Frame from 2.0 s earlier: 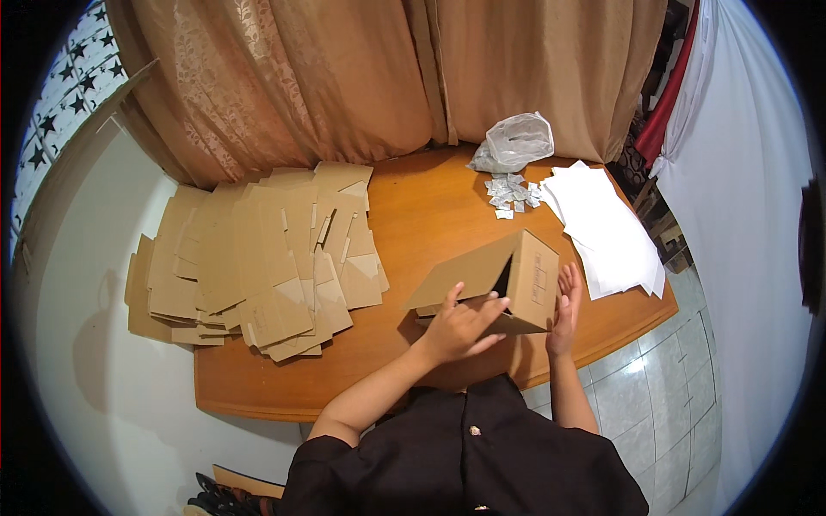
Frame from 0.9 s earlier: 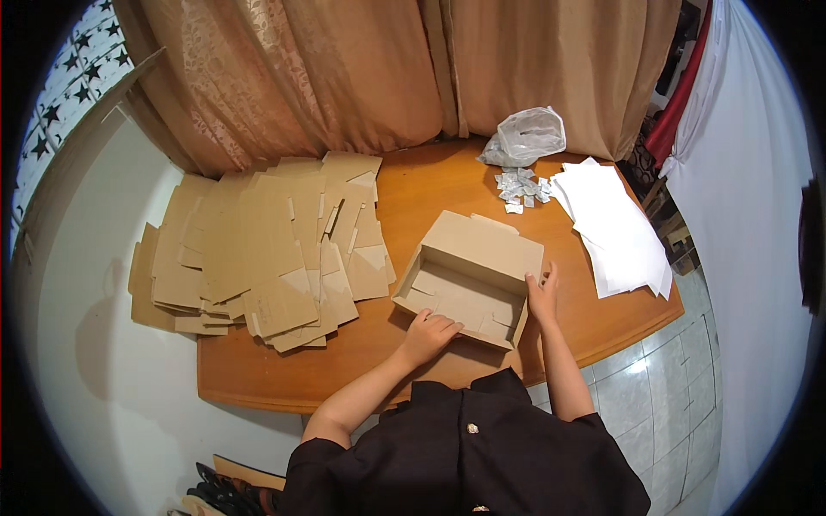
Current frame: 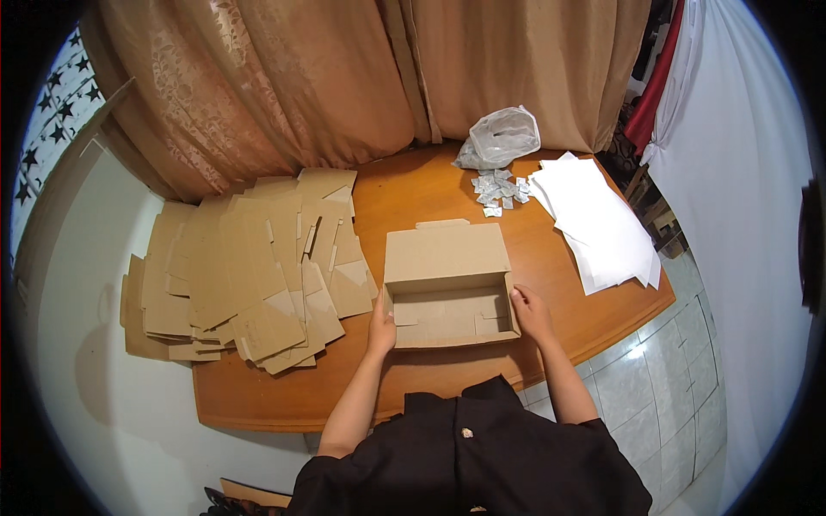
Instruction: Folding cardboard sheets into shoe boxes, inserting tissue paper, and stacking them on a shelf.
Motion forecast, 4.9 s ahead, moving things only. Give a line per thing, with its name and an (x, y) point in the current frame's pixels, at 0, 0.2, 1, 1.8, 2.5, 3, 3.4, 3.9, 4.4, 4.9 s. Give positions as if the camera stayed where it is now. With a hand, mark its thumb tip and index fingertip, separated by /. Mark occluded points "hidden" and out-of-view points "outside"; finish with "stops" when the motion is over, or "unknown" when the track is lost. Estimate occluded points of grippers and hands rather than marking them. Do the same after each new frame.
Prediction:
brown cardboard shoe box: (449, 292) (447, 286) (449, 275) stops
white tissue paper sheet: (598, 224) (598, 224) (597, 219) (586, 212) (518, 223) (524, 276) (464, 296) (453, 303) (454, 288) (454, 302)
left hand: (391, 313)/(383, 289) (390, 312)/(381, 288) (390, 316)/(380, 294) (394, 316)/(381, 295) (425, 264)/(415, 205) (463, 263)/(465, 243) (408, 263)/(406, 268) (399, 269)/(396, 270) (462, 314)/(474, 297) (463, 319)/(474, 306)
right hand: (515, 296)/(516, 286) (534, 273)/(540, 263) (570, 248)/(577, 242) (536, 230)/(538, 227) (571, 212)/(562, 207) (614, 195)/(601, 188) (529, 277)/(532, 242) (510, 288)/(516, 268) (506, 290)/(510, 278) (490, 324)/(493, 308)

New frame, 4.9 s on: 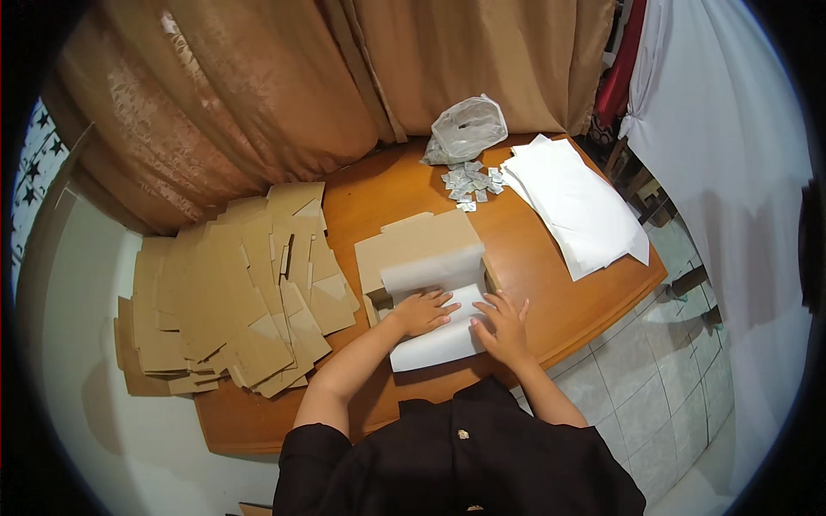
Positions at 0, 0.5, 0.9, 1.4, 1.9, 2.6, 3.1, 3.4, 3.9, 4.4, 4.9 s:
brown cardboard shoe box: (429, 273) (429, 273) (429, 273) (429, 273) (429, 273) (429, 273) (429, 273) (429, 273) (433, 277) (436, 307) (435, 311)
small silica gel packet: hidden hidden hidden hidden hidden hidden (476, 208) (452, 278) (443, 308) (443, 308) hidden
left hand: (449, 321)/(459, 306) (450, 322)/(454, 313) (423, 294)/(431, 270) (419, 311)/(419, 306) (424, 314)/(416, 317) (439, 318)/(431, 311) (420, 336)/(411, 324) (397, 324)/(381, 308) (371, 277)/(373, 273) (358, 303)/(352, 285) (442, 352)/(409, 315)
right hand: (476, 325)/(477, 308) (473, 345)/(472, 327) (481, 337)/(480, 322) (477, 334)/(476, 316) (480, 304)/(479, 296) (472, 219)/(471, 208) (477, 213)/(477, 208) (471, 287)/(456, 275) (478, 220)/(481, 212) (492, 237)/(496, 210) (480, 316)/(484, 269)

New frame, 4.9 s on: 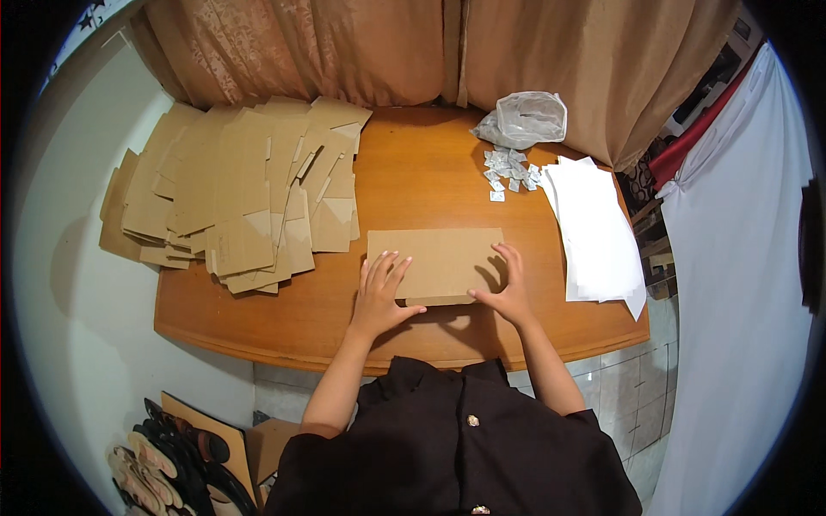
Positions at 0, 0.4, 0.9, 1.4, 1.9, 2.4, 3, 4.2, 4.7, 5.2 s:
brown cardboard shoe box: (435, 266) (434, 262) (433, 259) (434, 259) (434, 259) (431, 257) (436, 261) (303, 454) hidden hidden
left hand: (423, 311)/(408, 260) (418, 297)/(413, 256) (419, 293)/(413, 268) (418, 295)/(417, 277) (419, 295)/(420, 282) (420, 297)/(429, 290) (415, 291)/(406, 270) (345, 487)/(306, 470) outside unknown
right hand: (474, 290)/(495, 247) (476, 297)/(493, 255) (476, 296)/(481, 275) (474, 298)/(474, 284) (465, 302)/(464, 292) (465, 278)/(466, 269) (486, 269)/(493, 252) (408, 474)/(368, 431) outside unknown

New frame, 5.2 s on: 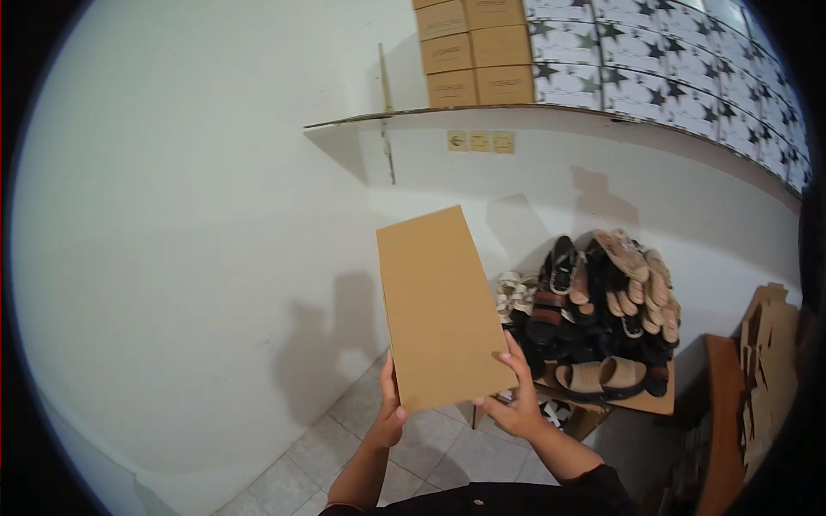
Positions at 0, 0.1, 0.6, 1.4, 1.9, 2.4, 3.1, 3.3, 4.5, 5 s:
brown cardboard shoe box: (441, 310) (418, 282) (374, 150) (347, 112) (396, 94) (408, 94) (408, 94) hidden hidden hidden
left hand: (414, 412)/(386, 348) (403, 396)/(370, 325) (368, 195)/(330, 165) (319, 113)/(320, 91) (378, 87)/(377, 71) (386, 118)/(388, 100) (510, 329)/(516, 330) (563, 388)/(570, 390) (712, 459)/(726, 447) (736, 445)/(750, 431)
right hand: (471, 402)/(495, 354) (457, 364)/(475, 320) (399, 199)/(402, 161) (356, 115)/(358, 82) (405, 100)/(405, 85) (413, 122)/(418, 107) (587, 418)/(602, 414) (584, 508)/(600, 507) outside unknown

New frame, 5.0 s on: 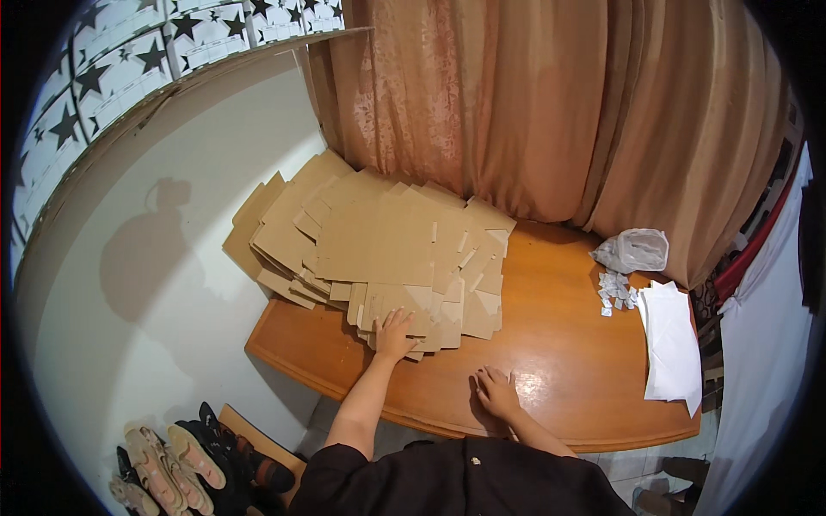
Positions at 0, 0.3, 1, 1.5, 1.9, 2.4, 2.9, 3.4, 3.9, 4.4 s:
brown cardboard shoe box blank: (377, 240) (379, 244) (389, 235) (469, 268) (538, 328) (581, 330) (572, 366) (563, 376) (571, 384) (545, 383)
left hand: (415, 342)/(410, 313) (408, 338)/(410, 318) (348, 266)/(350, 270) (354, 266)/(359, 270) (443, 292)/(444, 296) (493, 305)/(490, 304) (500, 329)/(489, 319) (503, 316)/(524, 330) (522, 307)/(536, 326) (498, 307)/(506, 325)
right hand: (479, 391)/(480, 374) (462, 372)/(459, 355) (481, 342)/(483, 329) (574, 341)/(585, 328) (629, 359)/(622, 346) (642, 353)/(640, 340) (633, 365)/(622, 354) (622, 363)/(618, 355) (641, 362)/(626, 358) (610, 350)/(603, 354)

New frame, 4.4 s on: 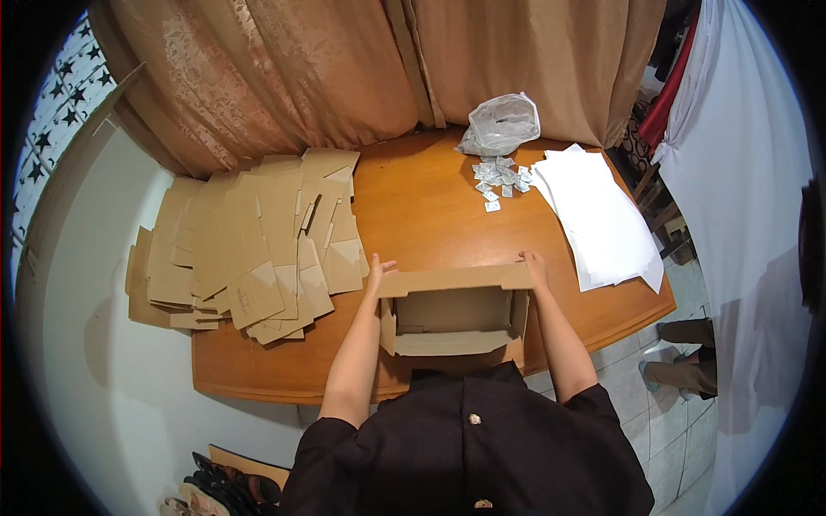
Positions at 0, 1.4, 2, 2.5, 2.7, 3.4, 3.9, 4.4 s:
brown cardboard shoe box blank: (454, 311) (455, 287) (455, 290) (450, 301) (445, 302) (438, 292) (446, 297) (445, 290)
left hand: (372, 249)/(397, 262) (401, 289)/(401, 266) (430, 273)/(423, 239) (426, 323)/(430, 308) (430, 320)/(433, 300) (344, 285)/(340, 270) (412, 310)/(378, 270) (402, 309)/(377, 281)
right hand: (524, 249)/(521, 255) (536, 291)/(520, 271) (505, 313)/(515, 277) (524, 301)/(533, 275) (510, 295)/(513, 272) (494, 305)/(491, 296) (490, 334)/(498, 323) (494, 316)/(497, 294)

